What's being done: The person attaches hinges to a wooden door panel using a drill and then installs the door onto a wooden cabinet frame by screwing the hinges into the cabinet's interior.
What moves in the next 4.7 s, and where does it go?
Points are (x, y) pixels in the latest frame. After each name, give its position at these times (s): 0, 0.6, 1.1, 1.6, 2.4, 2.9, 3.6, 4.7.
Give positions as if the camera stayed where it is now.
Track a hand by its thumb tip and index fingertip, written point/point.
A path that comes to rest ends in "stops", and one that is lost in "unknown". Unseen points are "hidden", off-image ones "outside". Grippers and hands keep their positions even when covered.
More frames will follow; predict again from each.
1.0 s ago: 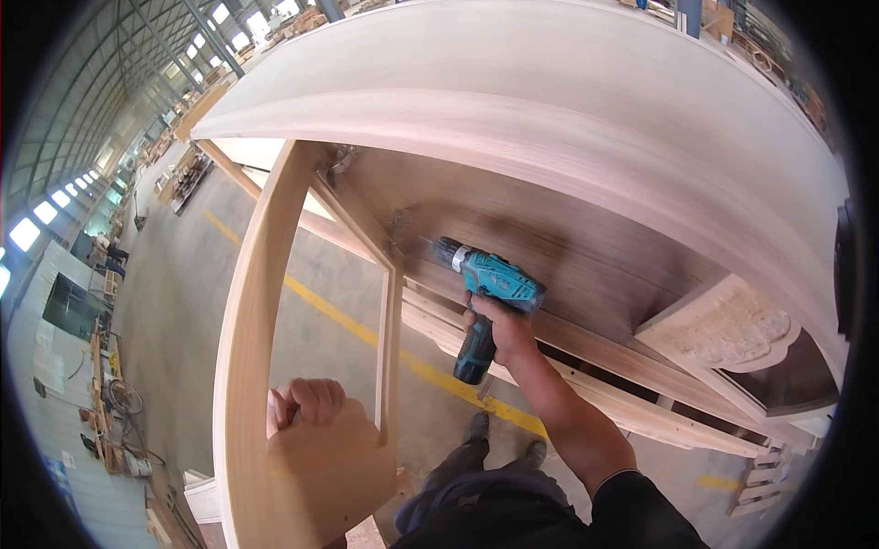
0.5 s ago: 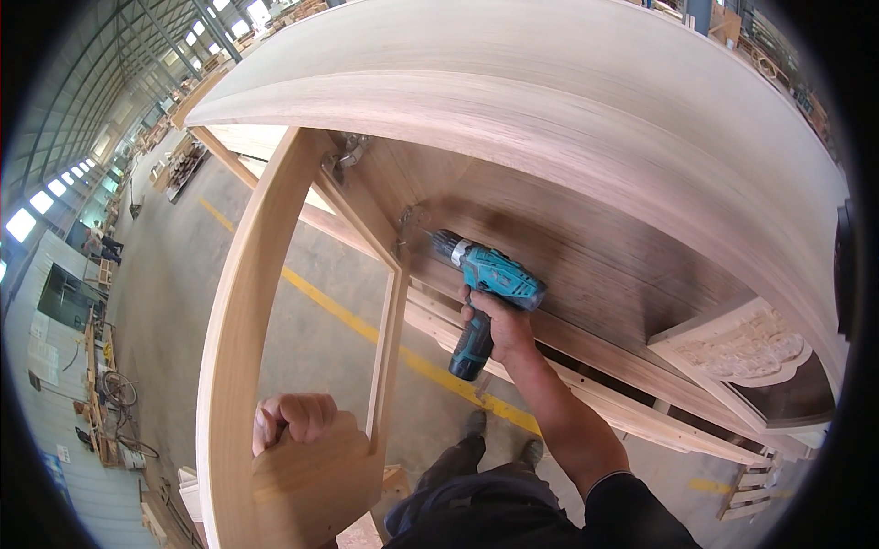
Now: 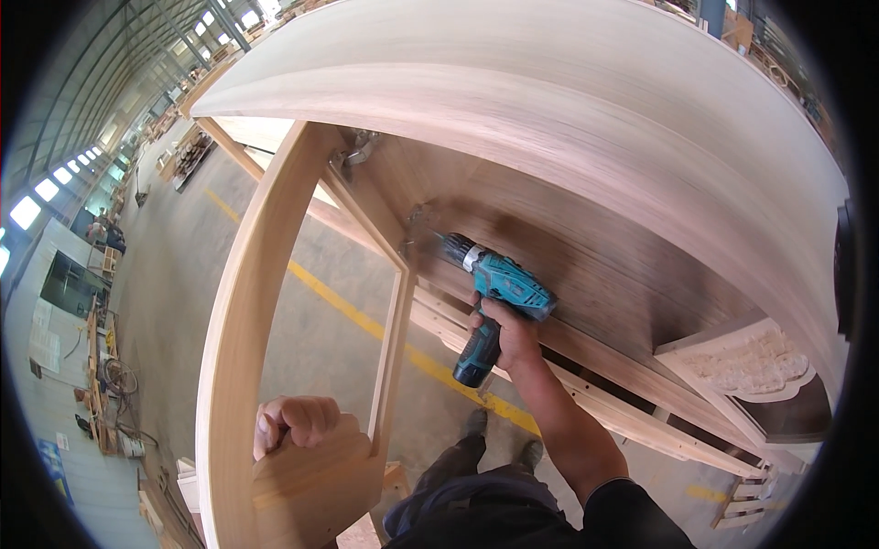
teal cordless drill: (503, 285) (506, 279) (507, 278) (509, 277) (603, 397) (664, 479) hidden hidden
wooden cabinet door with carved panel: (302, 376) (306, 372) (306, 374) (309, 378) (431, 414) (573, 298) (606, 307) (616, 301)
left hand: (255, 426)/(300, 446) (262, 449)/(304, 448) (265, 459)/(307, 454) (267, 451)/(306, 455) (392, 405)/(432, 414) (556, 275)/(557, 251) (610, 313)/(581, 267) (661, 270)/(631, 240)
right hand: (481, 303)/(480, 290) (486, 297)/(484, 287) (487, 297)/(485, 287) (488, 297)/(486, 287) (587, 423)/(586, 405) (648, 500)/(650, 485) unknown

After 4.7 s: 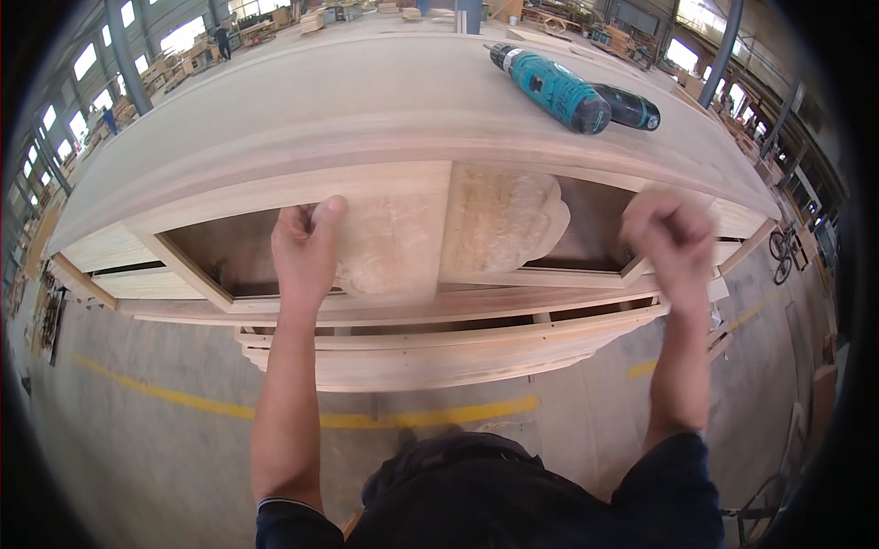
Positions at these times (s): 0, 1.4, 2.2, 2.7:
left hand: (337, 198)/(326, 198) (345, 205)/(333, 202) (363, 205)/(347, 209) (366, 209)/(356, 217)
right hand: (625, 224)/(629, 218) (544, 225)/(552, 223) (560, 227)/(562, 220) (562, 222)/(564, 211)

